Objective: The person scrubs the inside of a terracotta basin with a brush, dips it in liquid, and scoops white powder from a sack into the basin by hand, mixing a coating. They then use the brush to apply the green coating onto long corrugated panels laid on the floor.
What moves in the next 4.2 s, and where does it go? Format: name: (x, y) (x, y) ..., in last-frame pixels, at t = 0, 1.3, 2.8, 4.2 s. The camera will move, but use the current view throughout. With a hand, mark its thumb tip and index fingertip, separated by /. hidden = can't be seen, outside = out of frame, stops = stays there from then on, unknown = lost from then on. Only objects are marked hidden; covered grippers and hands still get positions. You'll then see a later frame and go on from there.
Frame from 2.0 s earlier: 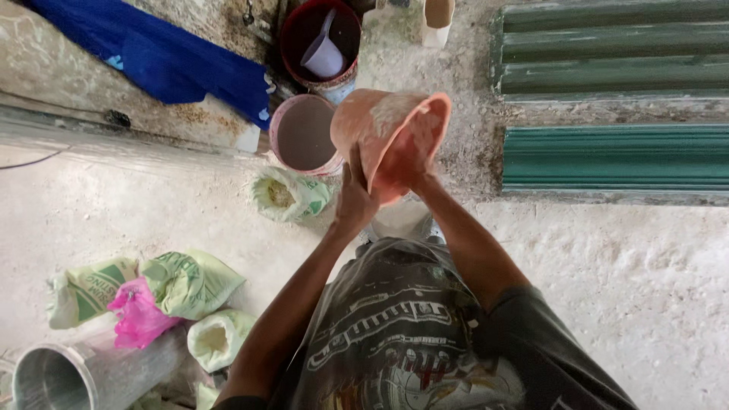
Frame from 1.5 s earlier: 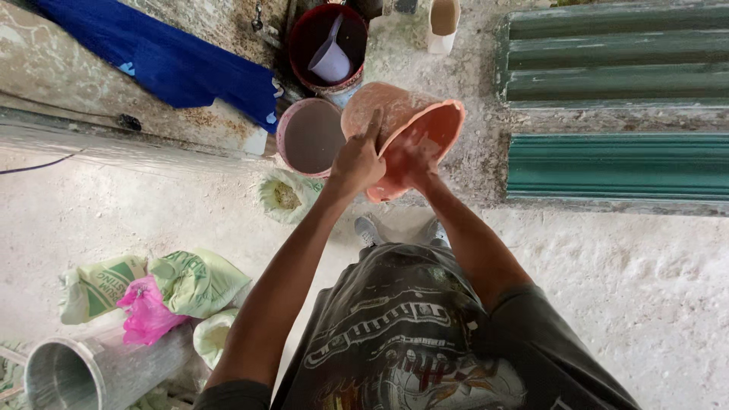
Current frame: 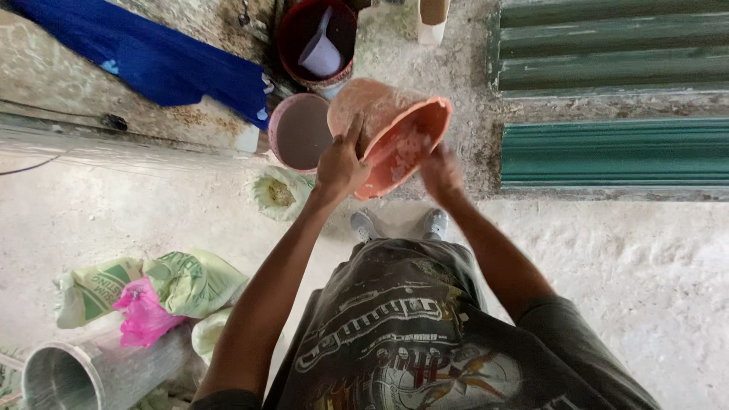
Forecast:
orange plastic bucket: (390, 134) (397, 120) (403, 112) (386, 128)
plaster-crusted metal scraper: hidden (438, 126) (392, 173) (401, 180)
left hand: (367, 158)/(354, 108) (371, 163)/(356, 127) (370, 152)/(372, 152) (370, 165)/(372, 164)
right hand: (412, 151)/(410, 138) (432, 152)/(436, 131) (398, 181)/(406, 171) (413, 193)/(415, 179)

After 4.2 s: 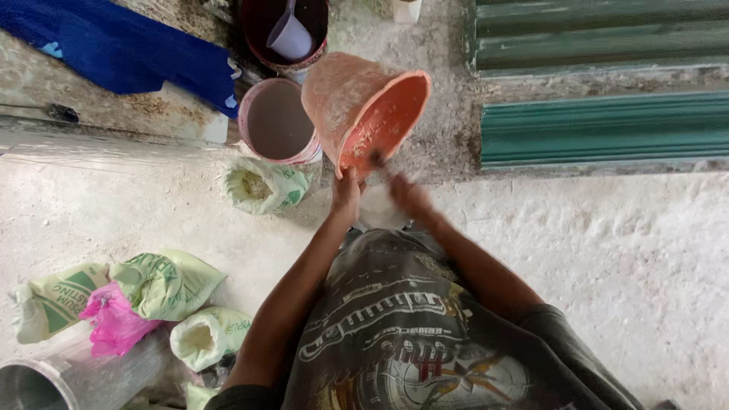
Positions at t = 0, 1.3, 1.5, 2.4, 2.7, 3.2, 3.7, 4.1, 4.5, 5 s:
orange plastic bucket: (364, 112) (362, 123) (359, 127) (369, 115) (370, 115) (370, 113) (361, 123) (365, 122) stops
plaster-crusted metal scraper: (382, 165) (377, 165) (377, 164) (373, 159) (412, 123) (369, 173) (392, 164) (382, 174) (357, 168) (382, 126)
left hand: (350, 151)/(351, 149) (340, 170)/(318, 156) (338, 175)/(314, 152) (359, 166)/(311, 137) (350, 161)/(313, 133) (351, 160)/(320, 136) (349, 164)/(336, 158) (347, 161)/(323, 150) (352, 159)/(330, 147) (349, 156)/(314, 142)
right hand: (395, 177)/(396, 163) (389, 162)/(387, 180) (382, 182)/(386, 177) (388, 165)/(387, 163) (411, 154)/(408, 135) (385, 181)/(378, 163) (399, 180)/(401, 174) (394, 187)/(397, 184) (372, 186)/(366, 178) (377, 150)/(375, 150)

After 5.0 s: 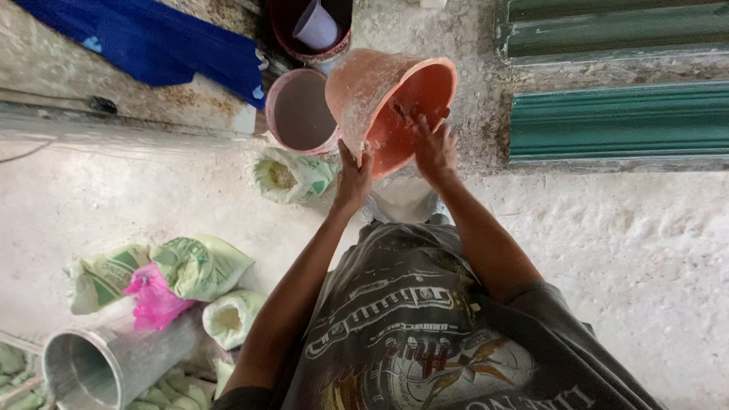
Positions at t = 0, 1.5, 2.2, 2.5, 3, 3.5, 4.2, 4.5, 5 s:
orange plastic bucket: (391, 109) (397, 122) (411, 123) (413, 133) (313, 119) (163, 166) (261, 120) (366, 96) (376, 76)
plaster-crusted metal scraper: (406, 117) (384, 100) (401, 131) (410, 113) (348, 133) (260, 100) (389, 95) (487, 132) (470, 114)
left hand: (371, 148)/(336, 134) (340, 142)/(338, 145) (363, 147)/(349, 114) (366, 153)/(352, 114) (300, 170)/(301, 160) (170, 218)/(145, 211) (258, 175)/(226, 158) (344, 139)/(353, 128) (339, 120)/(343, 113)
right hand: (400, 142)/(398, 142) (387, 129)/(381, 119) (406, 139)/(401, 128) (417, 132)/(413, 130) (374, 159)/(373, 157) (268, 155)/(275, 151) (384, 130)/(381, 130) (462, 148)/(459, 159) (459, 147)/(458, 148)

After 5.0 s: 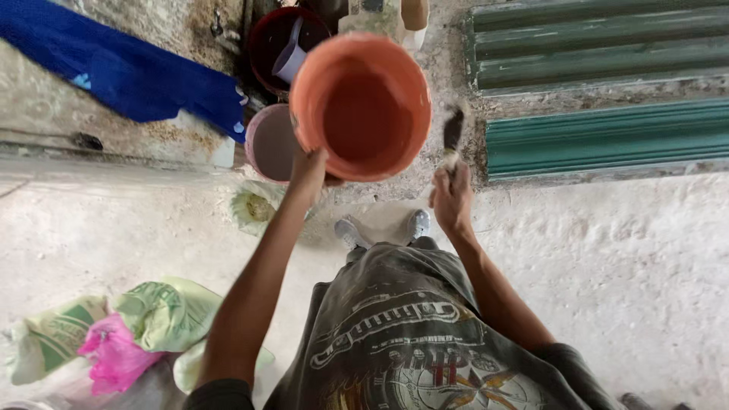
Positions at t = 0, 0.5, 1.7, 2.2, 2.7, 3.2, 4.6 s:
orange plastic bucket: (360, 108) (388, 134) (356, 123) (370, 131) (440, 103) (463, 27) (398, 175)
plaster-crusted metal scraper: (453, 138) (349, 112) outside outside stops
wide paintbrush with red-tipped handle: outside outside outside outside outside outside (403, 165)
left hand: (327, 150)/(329, 143) (356, 176)/(351, 158) (355, 174)/(352, 166) (378, 179)/(369, 170) (425, 149)/(427, 148) (445, 74)/(444, 74) (349, 176)/(348, 163)
right hand: (443, 169)/(442, 170) (374, 119)/(372, 106) (482, 10)/outside outside outside outside (386, 184)/(388, 154)

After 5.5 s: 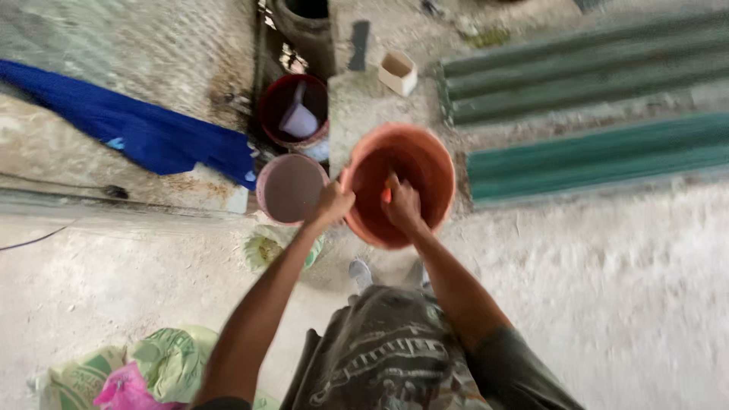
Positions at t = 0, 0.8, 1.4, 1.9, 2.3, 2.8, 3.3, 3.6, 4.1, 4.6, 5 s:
orange plastic bucket: (398, 186) (397, 183) (402, 180) (410, 185) (401, 192) (400, 187) (384, 192) (380, 195) stops
wide paintbrush with red-tipped handle: (391, 187) (380, 198) (409, 153) (406, 172) (407, 199) (412, 225) (405, 225) (385, 209) (396, 194) (397, 190) (393, 215)
left hand: (348, 192)/(347, 179) (355, 206)/(350, 188) (359, 193)/(358, 172) (362, 199)/(357, 165) (369, 224)/(355, 193) (372, 218)/(345, 195) (361, 230)/(344, 216) (360, 232)/(351, 233) (363, 244)/(329, 215) (350, 240)/(320, 221) (350, 239)/(327, 219)
right hand: (381, 187)/(383, 165) (397, 197)/(390, 195) (399, 156)/(403, 149) (408, 184)/(405, 178) (398, 197)/(396, 180) (402, 214)/(402, 206) (400, 214)/(397, 217) (382, 208)/(378, 192) (382, 194)/(381, 184) (383, 200)/(384, 189) (385, 214)/(385, 204)

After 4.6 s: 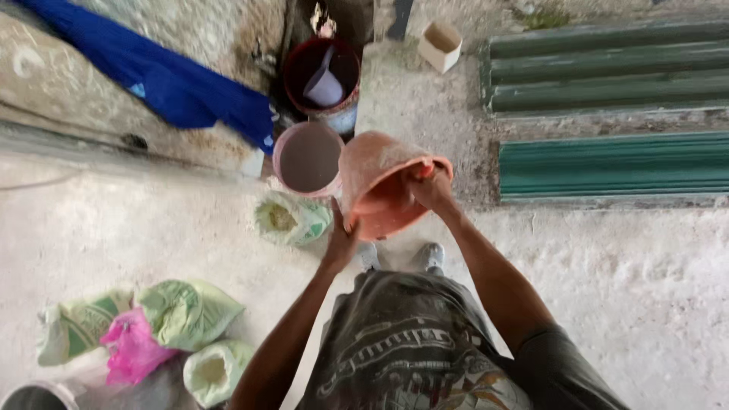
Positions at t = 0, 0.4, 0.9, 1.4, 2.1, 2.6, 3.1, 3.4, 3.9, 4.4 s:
orange plastic bucket: (393, 182) (397, 181) (405, 177) (396, 166) (392, 188) (394, 181) (394, 180) (400, 178) (396, 183) (390, 181)
wide paintbrush with red-tipped handle: (419, 174) (411, 199) (444, 197) (429, 182) (415, 187) (434, 188) (390, 214) (413, 184) (411, 190) (399, 223)
left hand: (364, 219)/(335, 195) (363, 217)/(342, 194) (363, 206)/(346, 184) (372, 200)/(351, 184) (366, 224)/(338, 202) (364, 214)/(339, 194) (371, 220)/(336, 193) (376, 221)/(351, 199) (369, 219)/(342, 196) (364, 217)/(337, 199)
right hand: (402, 182)/(404, 171) (403, 197)/(404, 187) (432, 205)/(431, 203) (429, 192)/(425, 190) (405, 192)/(404, 184) (416, 193)/(419, 186) (399, 205)/(388, 194) (391, 174)/(390, 164) (387, 181)/(391, 171) (405, 214)/(404, 206)

